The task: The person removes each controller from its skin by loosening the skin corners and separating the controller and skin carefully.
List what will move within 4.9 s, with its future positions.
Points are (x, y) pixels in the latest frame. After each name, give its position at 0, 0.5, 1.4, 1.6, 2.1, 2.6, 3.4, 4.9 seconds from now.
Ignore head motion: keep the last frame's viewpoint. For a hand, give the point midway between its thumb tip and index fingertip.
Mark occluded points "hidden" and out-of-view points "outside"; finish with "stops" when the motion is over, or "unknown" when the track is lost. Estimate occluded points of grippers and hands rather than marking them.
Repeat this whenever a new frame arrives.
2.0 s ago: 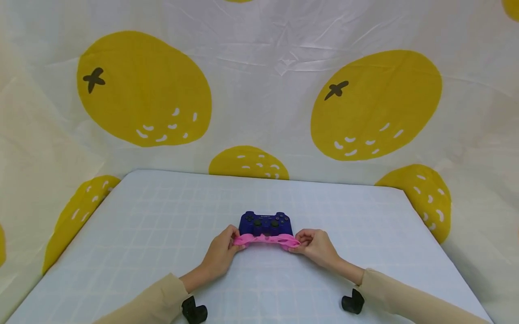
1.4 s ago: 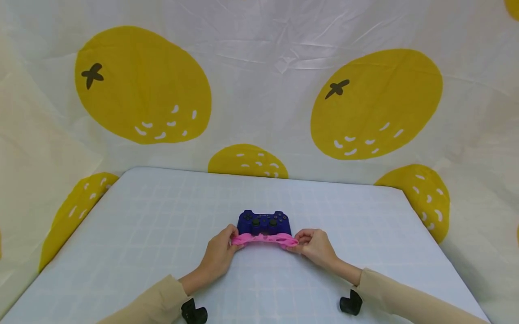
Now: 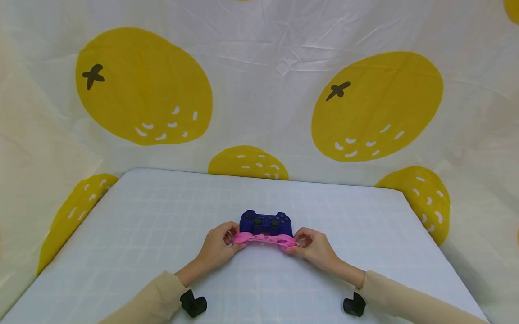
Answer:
right hand: (290, 250) (289, 249) (288, 251) (289, 248) (289, 245) (286, 244) (280, 250) (280, 246)

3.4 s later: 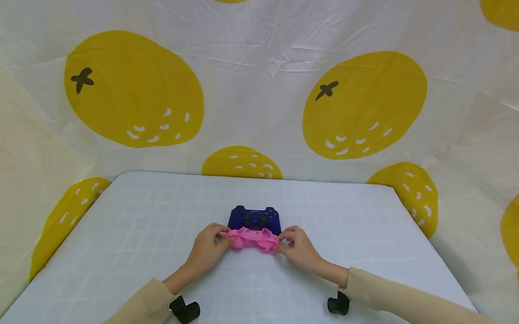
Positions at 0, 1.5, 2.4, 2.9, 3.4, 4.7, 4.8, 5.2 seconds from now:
pink silicone controller skin: (253, 238) (253, 242) (261, 234) (266, 231) (266, 234) (259, 238) stops
left hand: (231, 239) (232, 249) (247, 236) (255, 237) (255, 238) (245, 234) stops
right hand: (274, 248) (274, 244) (282, 236) (280, 232) (278, 236) stops

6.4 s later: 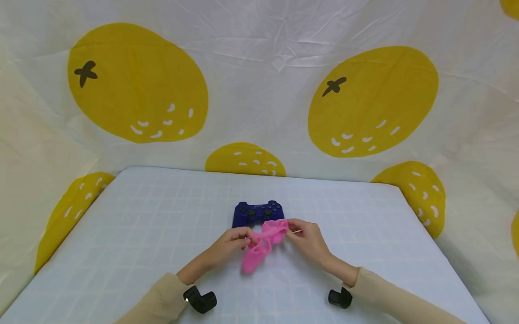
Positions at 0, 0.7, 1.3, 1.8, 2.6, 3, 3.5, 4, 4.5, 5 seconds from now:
left hand: (251, 244) (238, 240) (243, 243) (250, 250) (253, 245) (247, 244) (251, 240) (246, 240) (244, 243) (238, 243)
right hand: (283, 230) (282, 238) (288, 250) (285, 253) (283, 234) (283, 233) (283, 240) (287, 237) (290, 257) (289, 259)

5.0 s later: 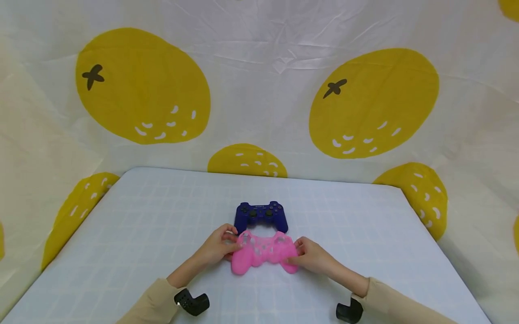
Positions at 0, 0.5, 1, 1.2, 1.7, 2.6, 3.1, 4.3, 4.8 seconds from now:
pink silicone controller skin: (265, 250) (264, 251) (263, 252) (262, 251) (263, 251) (264, 244) (265, 249) (278, 247) (295, 233)
left hand: (239, 243) (238, 242) (239, 241) (236, 242) (239, 245) (240, 238) (243, 239) (258, 241) (274, 227)
right hand: (290, 259) (290, 257) (287, 250) (288, 251) (283, 249) (284, 241) (286, 250) (301, 248) (318, 233)

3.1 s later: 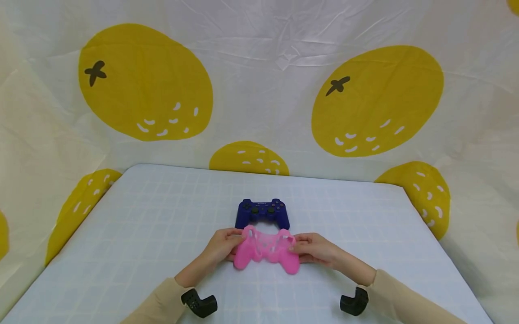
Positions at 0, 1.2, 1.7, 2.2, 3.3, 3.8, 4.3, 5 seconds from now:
pink silicone controller skin: (267, 247) (280, 245) (297, 231) (313, 221) (331, 220) (330, 223) stops
left hand: (245, 237) (260, 239) (276, 225) (290, 217) (308, 215) (306, 216) (301, 211) (267, 203)
right hand: (288, 248) (303, 246) (320, 231) (337, 222) (354, 221) (354, 221) (343, 216) (309, 209)

